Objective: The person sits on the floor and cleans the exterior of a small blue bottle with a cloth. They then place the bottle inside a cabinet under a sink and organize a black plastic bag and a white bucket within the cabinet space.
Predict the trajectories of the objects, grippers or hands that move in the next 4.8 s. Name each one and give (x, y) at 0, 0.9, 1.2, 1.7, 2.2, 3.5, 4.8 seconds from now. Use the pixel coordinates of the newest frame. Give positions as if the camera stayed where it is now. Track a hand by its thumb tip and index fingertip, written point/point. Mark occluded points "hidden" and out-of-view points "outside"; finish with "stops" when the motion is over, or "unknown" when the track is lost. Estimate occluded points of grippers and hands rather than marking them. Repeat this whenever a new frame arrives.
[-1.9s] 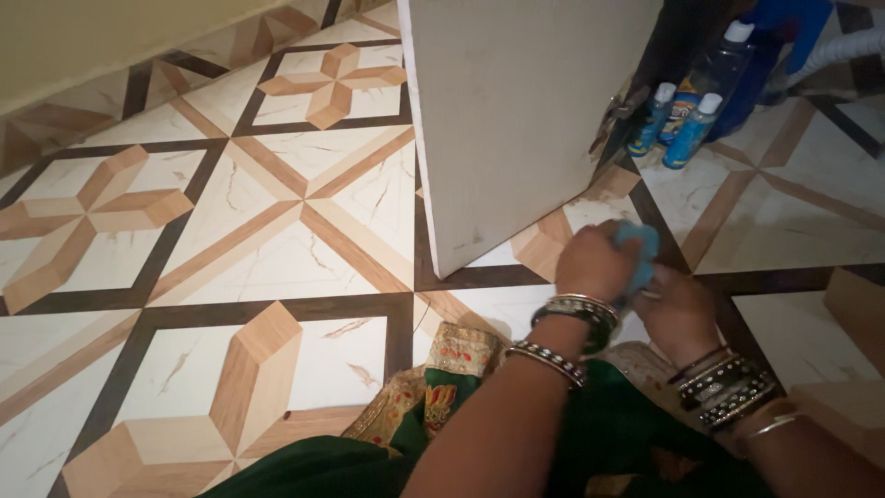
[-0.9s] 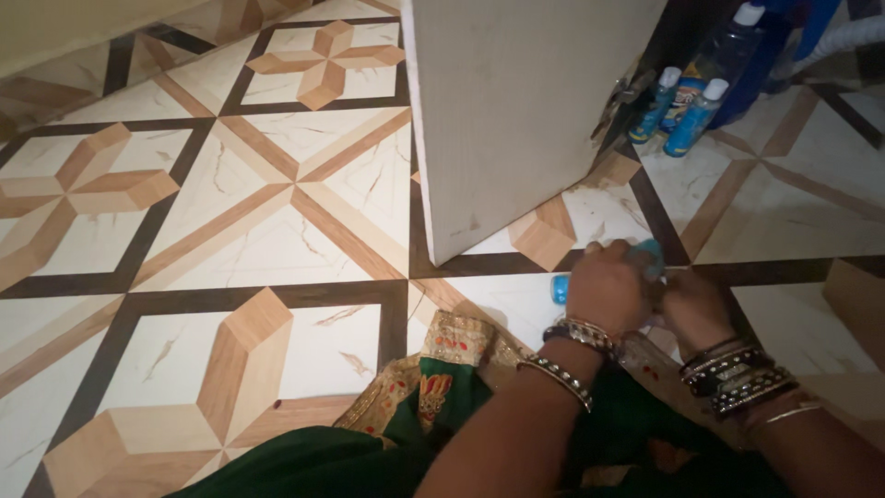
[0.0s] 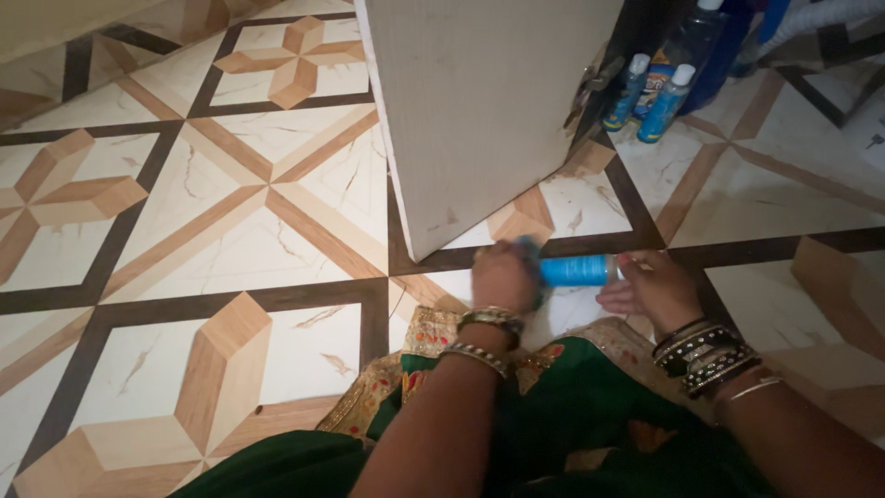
small blue bottle with white cap: (581, 270) (602, 270) (586, 267) (582, 266) (568, 267) (568, 261) (588, 265)
teal cloth: (528, 259) (598, 248) (551, 246) (541, 249) (516, 259) (613, 235) (570, 239)
left hand: (538, 268)/(531, 260) (590, 271)/(586, 259) (561, 277)/(551, 263) (550, 276)/(540, 253) (525, 272)/(516, 253) (607, 263)/(611, 251) (576, 266)/(569, 249)
right hand: (623, 257)/(619, 263) (625, 253)/(618, 263) (622, 257)/(618, 256) (622, 268)/(613, 246) (616, 273)/(610, 257) (627, 275)/(624, 251) (612, 267)/(614, 251)

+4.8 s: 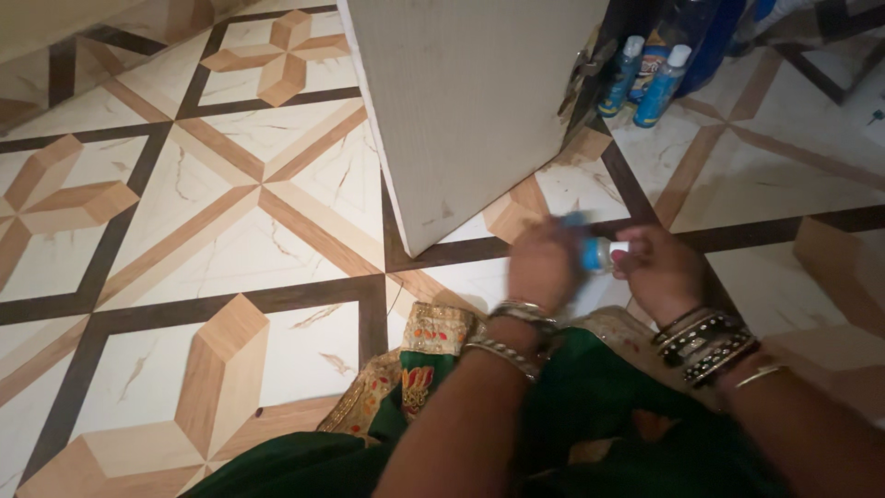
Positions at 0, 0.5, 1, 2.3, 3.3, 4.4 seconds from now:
small blue bottle with white cap: (590, 255) (601, 258) (571, 257) (587, 250) (649, 204) (664, 90)
teal cloth: (573, 228) (597, 236) (622, 230) (538, 257) (624, 224) (655, 129)
left hand: (579, 256)/(572, 238) (589, 257)/(590, 240) (614, 260)/(617, 243) (552, 270)/(545, 251) (612, 218)/(616, 206) (643, 122)/(644, 119)
right hand: (615, 256)/(617, 239) (613, 254)/(616, 261) (630, 240)/(628, 264) (617, 257)/(631, 228) (646, 198)/(663, 172) (662, 91)/(670, 69)

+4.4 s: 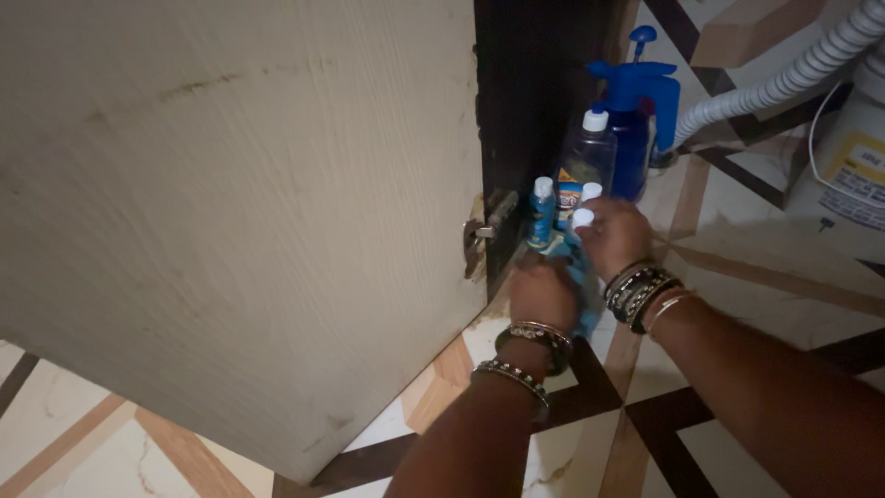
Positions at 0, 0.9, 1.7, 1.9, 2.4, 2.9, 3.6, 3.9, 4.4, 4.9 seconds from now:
small blue bottle with white cap: (575, 242) (534, 237) (542, 239) (546, 236) (543, 239) (550, 251) stops
teal cloth: (578, 284) (540, 303) (544, 315) (548, 312) (549, 322) (518, 320) stops
left hand: (564, 272)/(567, 266) (534, 292)/(532, 286) (541, 282)/(538, 278) (543, 289)/(536, 283) (545, 293)/(539, 285) (587, 304)/(581, 289) unknown
right hand: (581, 231)/(584, 208) (553, 263)/(561, 243) (541, 261)/(558, 238) (544, 262)/(564, 242) (540, 268)/(574, 244) (597, 288)/(620, 266) outside unknown

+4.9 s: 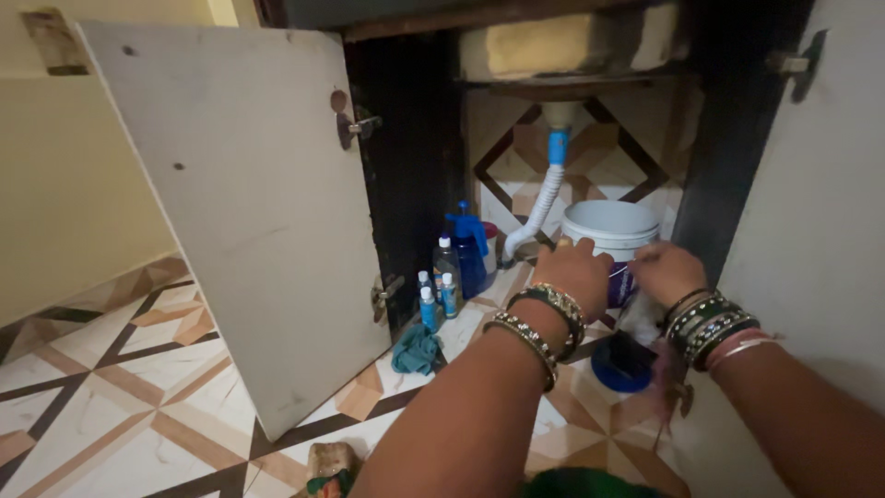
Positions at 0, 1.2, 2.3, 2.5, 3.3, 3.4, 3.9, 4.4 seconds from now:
black plastic bag: (626, 354) (600, 337) (578, 301) (587, 288) (584, 286) (584, 279) (591, 270) (591, 274)
left hand: (597, 296)/(602, 265) (573, 335)/(572, 334) (563, 291)/(559, 279) (582, 276)/(577, 262) (542, 217)/(532, 227) (535, 209)/(523, 218) (546, 247)/(529, 220) (542, 237)/(536, 219)
right hand: (632, 263)/(637, 260) (601, 356)/(613, 332) (601, 273)/(602, 271) (603, 253)/(610, 249) (623, 253)/(616, 270) (613, 269)/(630, 280) (626, 254)/(630, 250) (642, 245)/(655, 227)

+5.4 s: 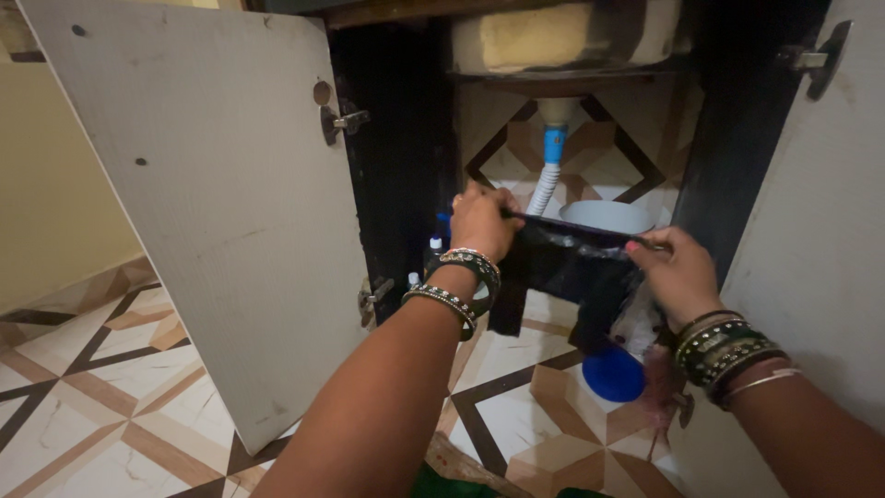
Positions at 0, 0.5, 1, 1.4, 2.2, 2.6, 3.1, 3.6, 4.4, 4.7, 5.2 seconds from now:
black plastic bag: (567, 271) (580, 276) (597, 276) (564, 293) (575, 276) (576, 268) (572, 269) (568, 275) (594, 253) (588, 258) (590, 275)
left hand: (520, 225)/(515, 212) (532, 232)/(526, 230) (558, 228)/(551, 212) (557, 232)/(560, 215) (534, 225)/(536, 240) (537, 257)/(538, 246) (520, 236)/(536, 232) (541, 221)/(556, 219) (587, 192)/(554, 195) (578, 247)/(553, 181) (592, 272)/(601, 207)
right hand: (631, 249)/(637, 243) (653, 238)/(666, 242) (637, 234)/(691, 221) (578, 276)/(585, 261) (610, 252)/(606, 251) (612, 256)/(609, 247) (635, 255)/(618, 247) (580, 264)/(580, 264) (596, 250)/(600, 245) (600, 246)/(604, 247) (596, 254)/(594, 252)

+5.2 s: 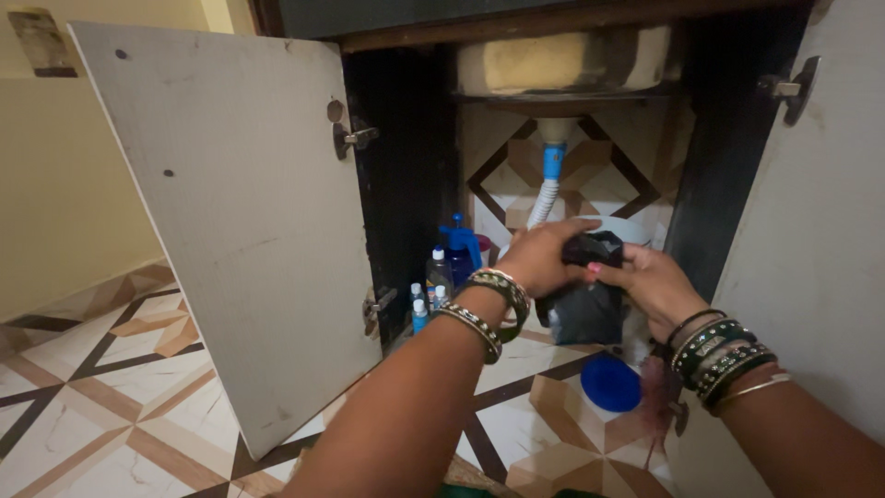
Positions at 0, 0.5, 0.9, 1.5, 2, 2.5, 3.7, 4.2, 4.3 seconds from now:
black plastic bag: (586, 288) (593, 276) (609, 278) (595, 308) (588, 349) (592, 361) (580, 357) stops
left hand: (588, 284)/(596, 224) (583, 262)/(581, 240) (584, 269)/(562, 241) (583, 309)/(559, 289) (572, 344)/(564, 333) (574, 352)/(566, 344) (595, 402)/(599, 365) stops
right hand: (591, 268)/(590, 266) (599, 260)/(592, 247) (622, 269)/(621, 260) (603, 306)/(616, 299) (599, 360)/(617, 336) (610, 371)/(615, 374) (609, 374)/(617, 355) (612, 368)/(622, 343) (613, 368)/(623, 341)

